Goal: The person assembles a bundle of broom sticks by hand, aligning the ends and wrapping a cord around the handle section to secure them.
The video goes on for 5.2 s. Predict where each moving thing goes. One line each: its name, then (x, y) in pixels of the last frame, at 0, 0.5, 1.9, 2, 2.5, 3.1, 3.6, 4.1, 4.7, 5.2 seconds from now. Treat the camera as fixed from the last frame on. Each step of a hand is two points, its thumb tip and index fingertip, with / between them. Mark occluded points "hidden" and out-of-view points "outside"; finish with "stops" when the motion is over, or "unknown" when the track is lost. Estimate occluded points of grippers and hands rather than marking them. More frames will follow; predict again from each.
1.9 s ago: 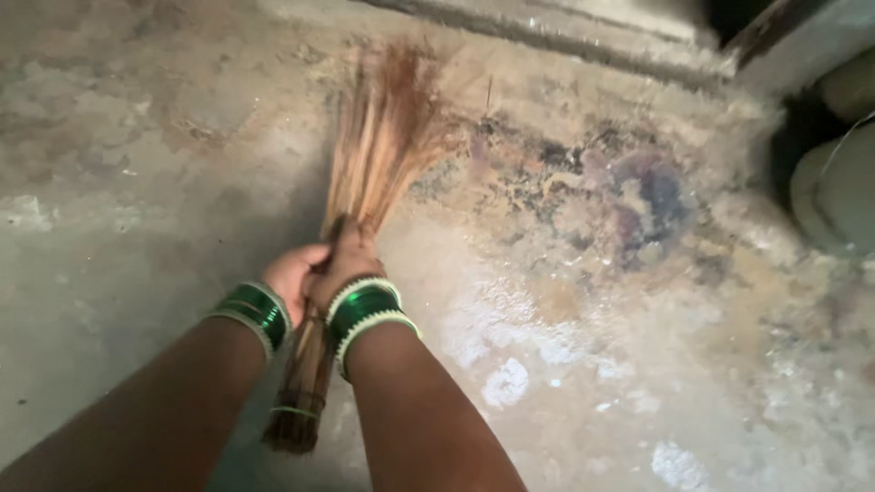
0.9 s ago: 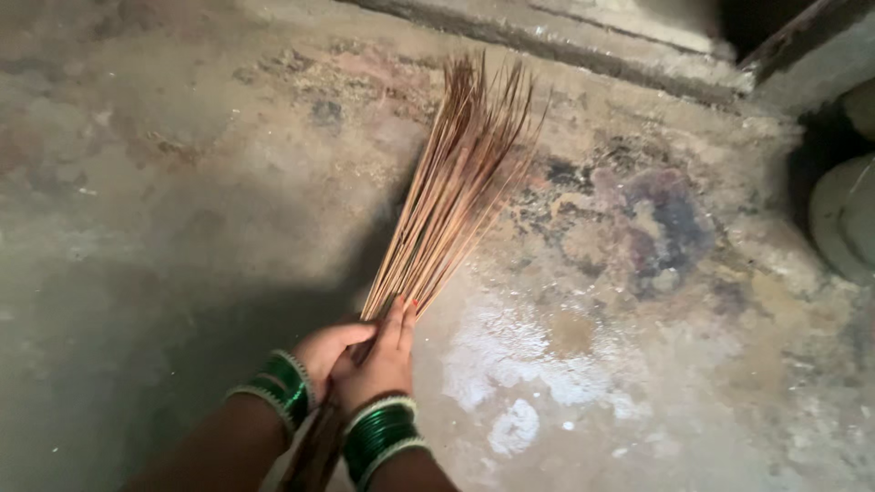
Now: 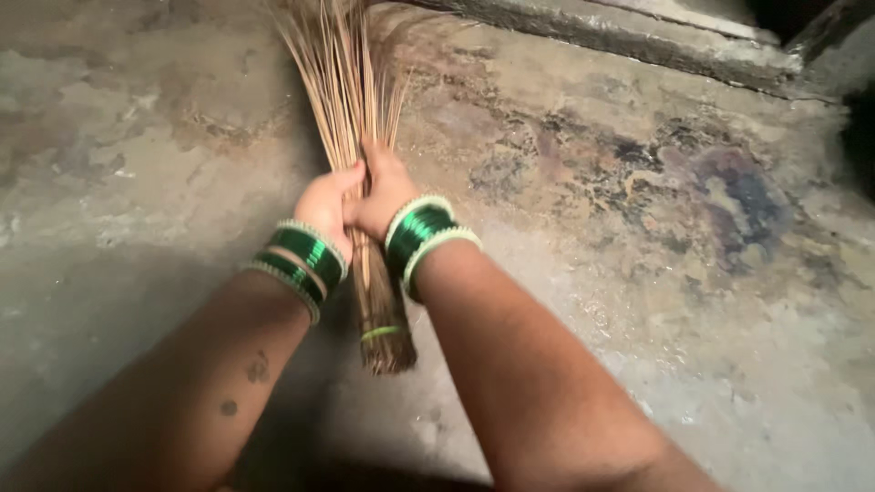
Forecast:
stick broom with green band: (355, 164) (423, 216) (401, 220) (427, 231) (370, 242) (288, 189) (451, 243) (385, 229) (303, 198) (428, 213)
left hand: (358, 170)/(369, 171) (426, 215)/(441, 213) (401, 206)/(419, 208) (419, 230)/(435, 234) (360, 261)/(375, 259) (280, 168)/(298, 164) (441, 223)/(465, 234) (374, 232)/(387, 233) (291, 189)/(308, 182) (420, 193)/(445, 192)
right hand: (337, 214)/(369, 142) (401, 251)/(450, 178) (374, 247)/(429, 168) (392, 264)/(455, 199) (336, 298)/(379, 232) (272, 218)/(284, 131) (412, 262)/(490, 189) (356, 265)/(392, 203) (284, 231)/(301, 154) (402, 236)/(450, 144)

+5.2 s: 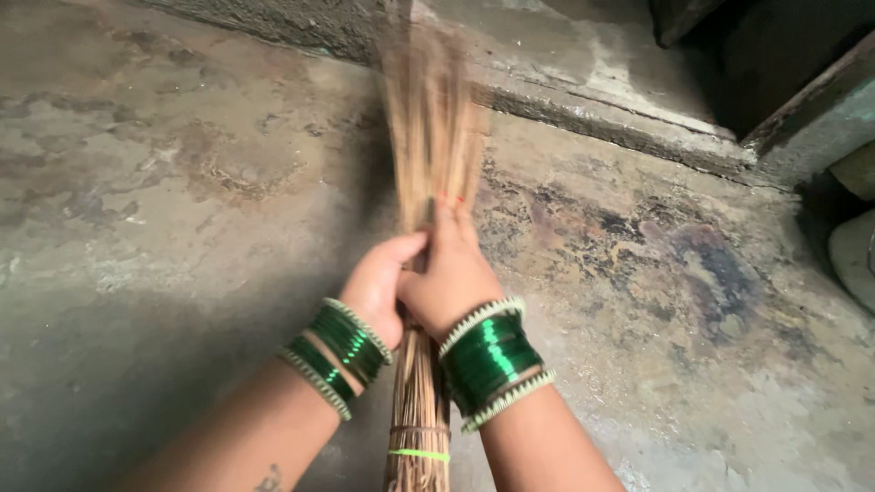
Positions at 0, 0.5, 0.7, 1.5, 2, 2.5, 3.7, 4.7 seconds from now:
stick broom with green band: (427, 253) (387, 266) (347, 250) (321, 234) (433, 281) (351, 257) (469, 279) (318, 245)
left hand: (420, 235)/(442, 236) (380, 271)/(394, 270) (339, 250)/(351, 249) (314, 215)/(329, 210) (427, 280)/(443, 286) (345, 256)/(356, 256) (467, 271)/(484, 274) (311, 245)/(321, 243)
right hand: (403, 272)/(448, 194) (359, 295)/(399, 246) (317, 281)/(354, 227) (296, 257)/(330, 177) (405, 304)/(447, 255) (325, 290)/(361, 231) (446, 297)/(489, 241) (301, 285)/(317, 220)

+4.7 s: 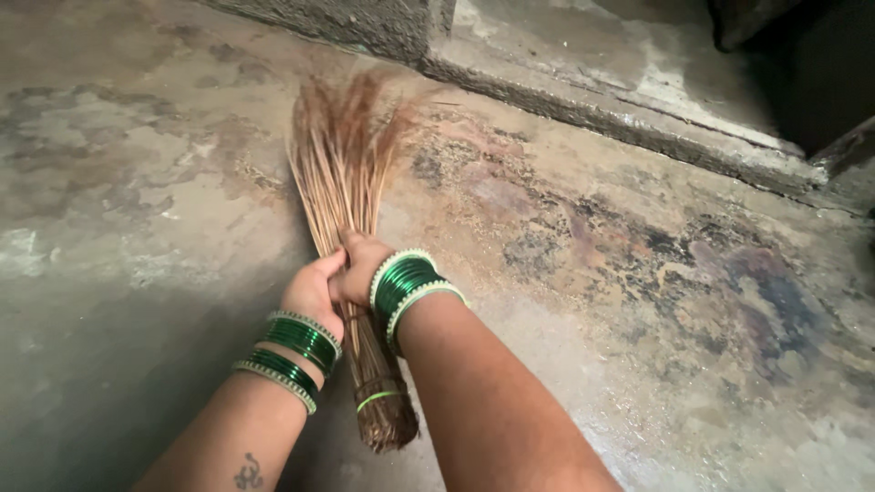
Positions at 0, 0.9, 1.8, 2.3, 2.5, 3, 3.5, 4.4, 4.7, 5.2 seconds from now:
stick broom with green band: (346, 249) (488, 296) (346, 251) (496, 288) (604, 311) (763, 354) (718, 368) (490, 310) (457, 304) (668, 362)
left hand: (339, 249)/(349, 247) (478, 302)/(494, 307) (331, 248)/(340, 248) (486, 277)/(501, 279) (597, 303)/(620, 306) (761, 334)/(785, 346) (701, 371)/(718, 385) (477, 323)/(489, 326) (450, 300)/(463, 298) (659, 356)/(681, 365)
right hand: (328, 288)/(346, 223) (457, 325)/(493, 274) (323, 291)/(337, 222) (471, 315)/(506, 234) (579, 341)/(632, 261) (735, 359)/(814, 308) (682, 402)/(744, 352) (469, 361)/(492, 299) (448, 349)/(455, 273) (646, 392)/(694, 324)

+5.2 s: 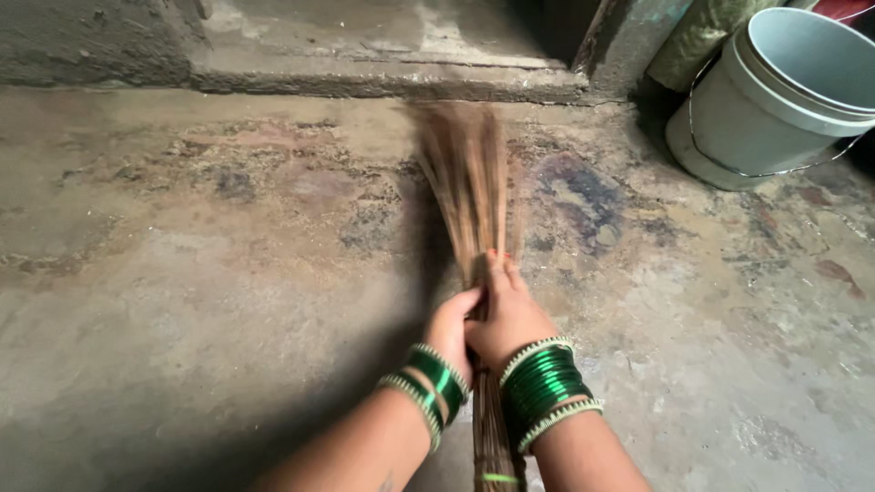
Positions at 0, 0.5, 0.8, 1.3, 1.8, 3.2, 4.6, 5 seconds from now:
stick broom with green band: (485, 290) (422, 288) (339, 298) (241, 292) (490, 283) (332, 284) (440, 273) (394, 271)
left hand: (477, 287)/(498, 288) (410, 295)/(426, 295) (327, 312)/(345, 312) (232, 290)/(252, 281) (481, 267)/(503, 266) (314, 288)/(330, 286) (428, 269)/(446, 271) (381, 272)/(396, 271)
right hand: (470, 322)/(497, 250) (399, 326)/(422, 268) (314, 349)/(338, 283) (227, 341)/(226, 259) (468, 309)/(499, 222) (306, 330)/(324, 267) (408, 299)/(437, 248) (364, 305)/(390, 248)

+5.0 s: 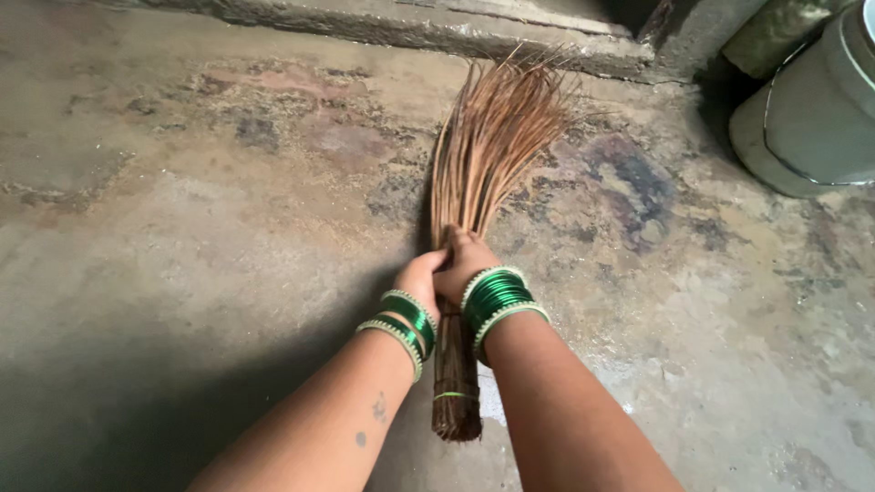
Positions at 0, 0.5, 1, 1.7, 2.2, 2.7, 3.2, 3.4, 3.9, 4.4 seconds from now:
stick broom with green band: (458, 246) (372, 244) (252, 248) (485, 251) (430, 255) (339, 249) (248, 246) (262, 236) (464, 257) (374, 240)
left hand: (444, 246)/(458, 247) (357, 250)/(374, 248) (235, 247)/(260, 242) (470, 230)/(499, 235) (415, 259)/(430, 260) (325, 256)/(344, 256) (227, 246)/(251, 239) (231, 219)/(254, 208) (447, 244)/(474, 253) (356, 238)/(373, 239)
right hand: (430, 277)/(456, 222) (348, 287)/(369, 222) (243, 295)/(234, 223) (465, 263)/(498, 188) (406, 295)/(431, 233) (320, 299)/(332, 228) (240, 296)/(225, 218) (240, 271)/(227, 186) (444, 277)/(483, 208) (351, 269)/(365, 213)

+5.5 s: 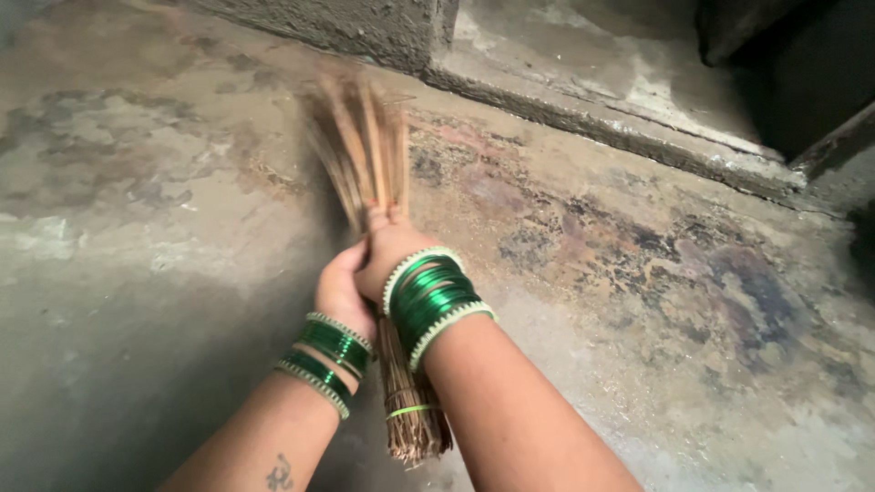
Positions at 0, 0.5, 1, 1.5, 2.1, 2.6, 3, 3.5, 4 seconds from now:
stick broom with green band: (386, 256) (387, 243) (305, 235) (304, 229) (348, 254) (273, 227) (267, 213) (366, 248) (297, 232)
left hand: (365, 236)/(386, 232) (378, 234)/(395, 238) (298, 231)/(315, 237) (286, 200)/(311, 200) (333, 253)/(346, 261) (260, 230)/(277, 238) (245, 190)/(274, 192) (356, 241)/(375, 246) (284, 226)/(303, 241)
right hand: (364, 269)/(376, 194) (361, 256)/(399, 214) (274, 267)/(310, 206) (276, 225)/(297, 158) (322, 281)/(343, 240) (255, 270)/(261, 214) (245, 235)/(258, 146) (349, 262)/(379, 210) (275, 256)/(295, 209)

